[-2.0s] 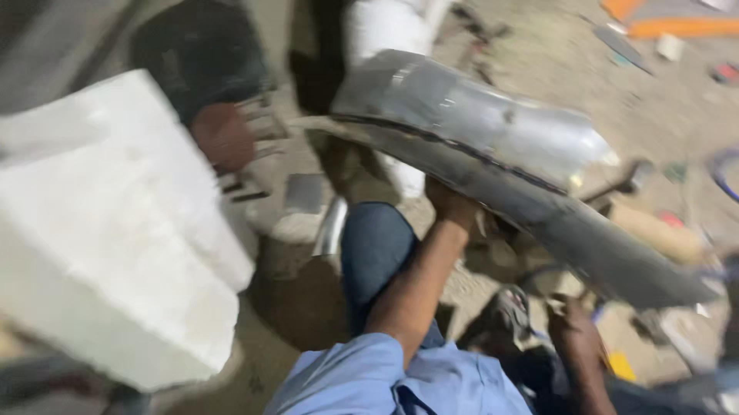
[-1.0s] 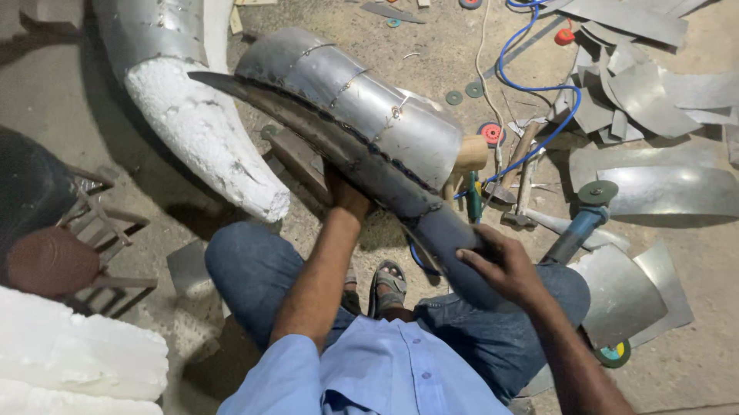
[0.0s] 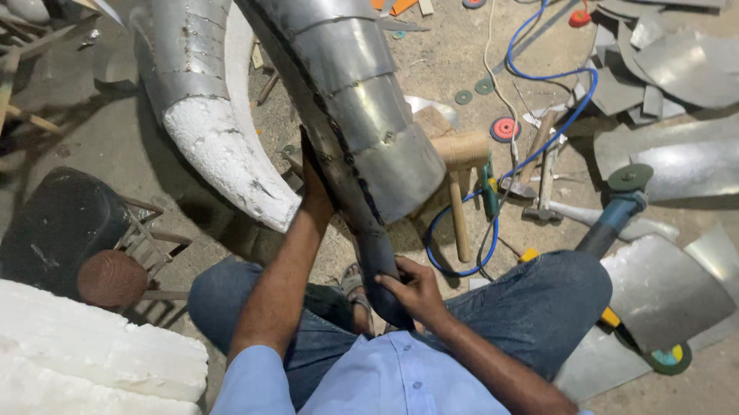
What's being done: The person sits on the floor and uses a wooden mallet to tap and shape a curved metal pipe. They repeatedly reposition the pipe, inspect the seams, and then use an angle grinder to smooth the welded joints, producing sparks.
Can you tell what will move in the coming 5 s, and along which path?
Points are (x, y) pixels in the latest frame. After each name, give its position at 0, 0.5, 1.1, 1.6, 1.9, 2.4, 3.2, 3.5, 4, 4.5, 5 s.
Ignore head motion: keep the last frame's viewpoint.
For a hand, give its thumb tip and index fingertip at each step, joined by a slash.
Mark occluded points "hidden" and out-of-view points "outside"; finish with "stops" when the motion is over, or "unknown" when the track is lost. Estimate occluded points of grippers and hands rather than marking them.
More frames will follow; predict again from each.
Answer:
curved welded sheet-metal pipe section: (352, 121) (363, 155) (396, 182) (381, 186) (400, 190) (406, 185) (404, 180) (405, 180) (368, 184) (345, 98) (473, 94)
wooden mallet: (457, 161) (457, 161) (459, 160) (474, 169) (492, 127) (580, 23) (504, 119) (581, 101) (494, 140) (446, 163) (446, 163)
left hand: (307, 133)/(345, 135) (327, 140)/(358, 144) (370, 157)/(394, 169) (357, 171)/(380, 184) (378, 171)/(399, 184) (384, 168)/(404, 181) (379, 164)/(397, 176) (388, 165)/(405, 177) (359, 187)/(376, 196) (323, 117)/(348, 113) (447, 120)/(471, 104)
right hand: (380, 279)/(380, 262) (355, 286)/(364, 261) (441, 205)/(445, 199) (473, 223)/(477, 231) (505, 186)/(512, 184) (624, 88)/(587, 104) (533, 169)/(519, 193) (695, 65)/(639, 73) (481, 194)/(489, 204) (477, 193)/(465, 186) (650, 180)/(648, 209)

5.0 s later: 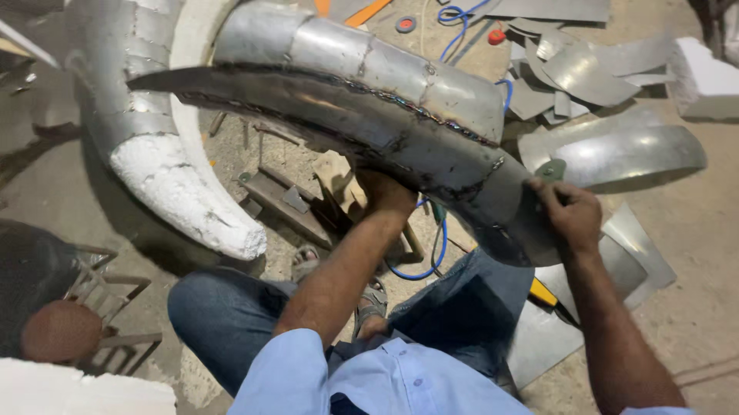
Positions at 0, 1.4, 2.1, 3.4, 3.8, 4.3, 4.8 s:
curved welded sheet-metal pipe section: (387, 121) (451, 249) (431, 281) (439, 281) (422, 286) (420, 280) (429, 277)
left hand: (370, 144)/(388, 129) (370, 177)/(371, 168) (371, 220)/(378, 221) (410, 216)/(393, 222) (408, 235)/(386, 239) (410, 238)/(394, 235) (419, 229)/(399, 226)
right hand: (536, 182)/(541, 206) (593, 341)/(605, 371) (558, 365)/(588, 392) (561, 361)/(609, 386) (541, 371)/(591, 393) (543, 374)/(591, 389) (575, 363)/(602, 379)

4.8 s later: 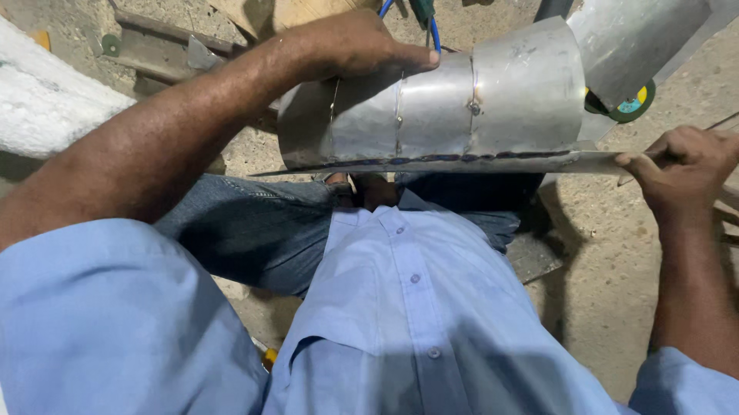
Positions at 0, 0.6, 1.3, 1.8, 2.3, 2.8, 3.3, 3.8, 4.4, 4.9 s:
curved welded sheet-metal pipe section: (445, 121) (454, 110) (452, 95) (456, 83) (449, 84) (449, 88) (453, 87) (446, 95) (460, 124) (457, 122)
left hand: (432, 63)/(389, 60) (431, 43)/(401, 45) (422, 32)/(401, 20) (389, 8)/(385, 41) (348, 36)/(349, 58) (357, 39)/(359, 65) (354, 38)/(356, 59) (353, 51)/(348, 69) (377, 74)/(368, 78) (385, 75)/(355, 90)
right hand: (622, 167)/(654, 178) (637, 128)/(667, 152) (638, 85)/(660, 102) (626, 15)/(634, 47) (601, 5)/(634, 37) (611, 10)/(638, 43) (615, 19)/(639, 43) (594, 13)/(616, 41) (661, 126)/(680, 144) (622, 149)/(666, 147)

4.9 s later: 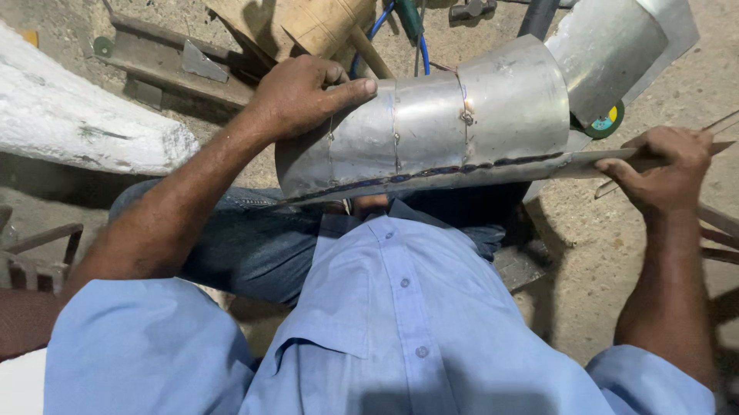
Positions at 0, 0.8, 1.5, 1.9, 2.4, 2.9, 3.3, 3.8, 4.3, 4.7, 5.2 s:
curved welded sheet-metal pipe section: (439, 138) (417, 16) outside (248, 12) (269, 13) (187, 28) (233, 18) (287, 17) (296, 20) (300, 18) (293, 15)
wooden mallet: (331, 23) (331, 23) (331, 23) (331, 23) (331, 23) (342, 6) outside outside outside outside outside
right hand: (593, 168)/(632, 167) (554, 132)/(560, 128) (288, 96)/(291, 108) (283, 120)/(282, 118) (293, 161)/(286, 138) (365, 83)/(380, 48) (381, 70)/(387, 72) (455, 31)/(452, 24) outside outside outside

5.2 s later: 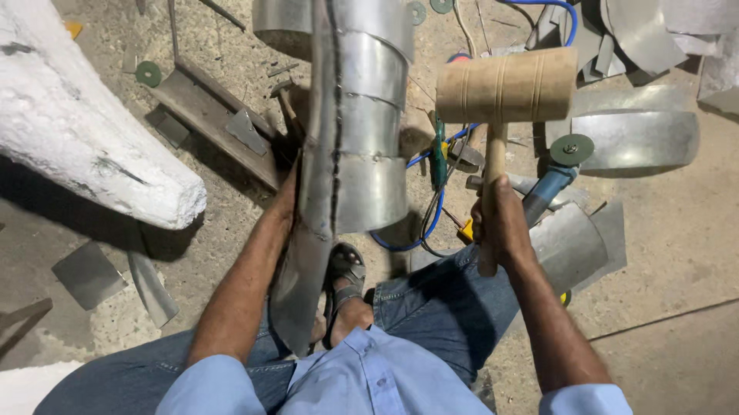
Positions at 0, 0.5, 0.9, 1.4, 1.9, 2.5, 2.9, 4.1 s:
curved welded sheet-metal pipe section: (352, 144) (350, 153) (332, 152) (344, 175) (345, 188) (328, 184) (335, 173) (304, 143)
wooden mallet: (503, 104) (664, 99) (489, 123) (512, 124) (565, 98) (454, 143) (598, 109) (554, 111)
left hand: (306, 153)/(330, 156) (316, 159)/(339, 163) (309, 164)/(333, 169) (318, 174)/(340, 178) (303, 196)/(324, 197) (286, 195)/(313, 197) (295, 190)/(325, 198) (281, 176)/(290, 196)
right hand: (507, 176)/(478, 193) (654, 174)/(593, 181) (476, 196)/(462, 202) (512, 196)/(499, 209) (552, 180)/(526, 190) (447, 187)/(439, 204) (539, 172)/(533, 183) (494, 195)/(508, 191)

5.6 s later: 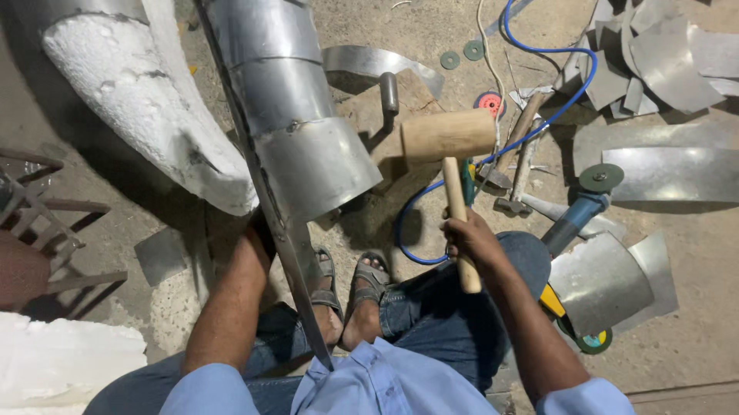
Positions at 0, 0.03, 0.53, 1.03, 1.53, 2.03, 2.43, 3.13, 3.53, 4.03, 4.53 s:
curved welded sheet-metal pipe section: (286, 121) (289, 118) (393, 107) (470, 116) (553, 129) (505, 255) (485, 300) (499, 315) (503, 307) (504, 305) (490, 326)
wooden mallet: (450, 152) (463, 151) (577, 313) outside stops
left hand: (273, 163)/(309, 183) (271, 156)/(307, 176) (327, 85)/(348, 101) (412, 107)/(428, 118) (483, 199)/(482, 203) (418, 161)/(412, 154) (422, 223)/(419, 228) (440, 258)/(438, 256) (444, 250)/(443, 251) (438, 248)/(436, 250) (427, 268)/(427, 260)
right hand: (449, 223)/(449, 216) (459, 224)/(458, 218) (540, 323)/(534, 336) (507, 260)/(506, 242) (670, 289)/(657, 295) (605, 392)/(621, 411) (589, 413)/outside (600, 400)/(628, 410) (612, 385)/(651, 402) (612, 395)/(650, 408) (592, 408)/(617, 408)

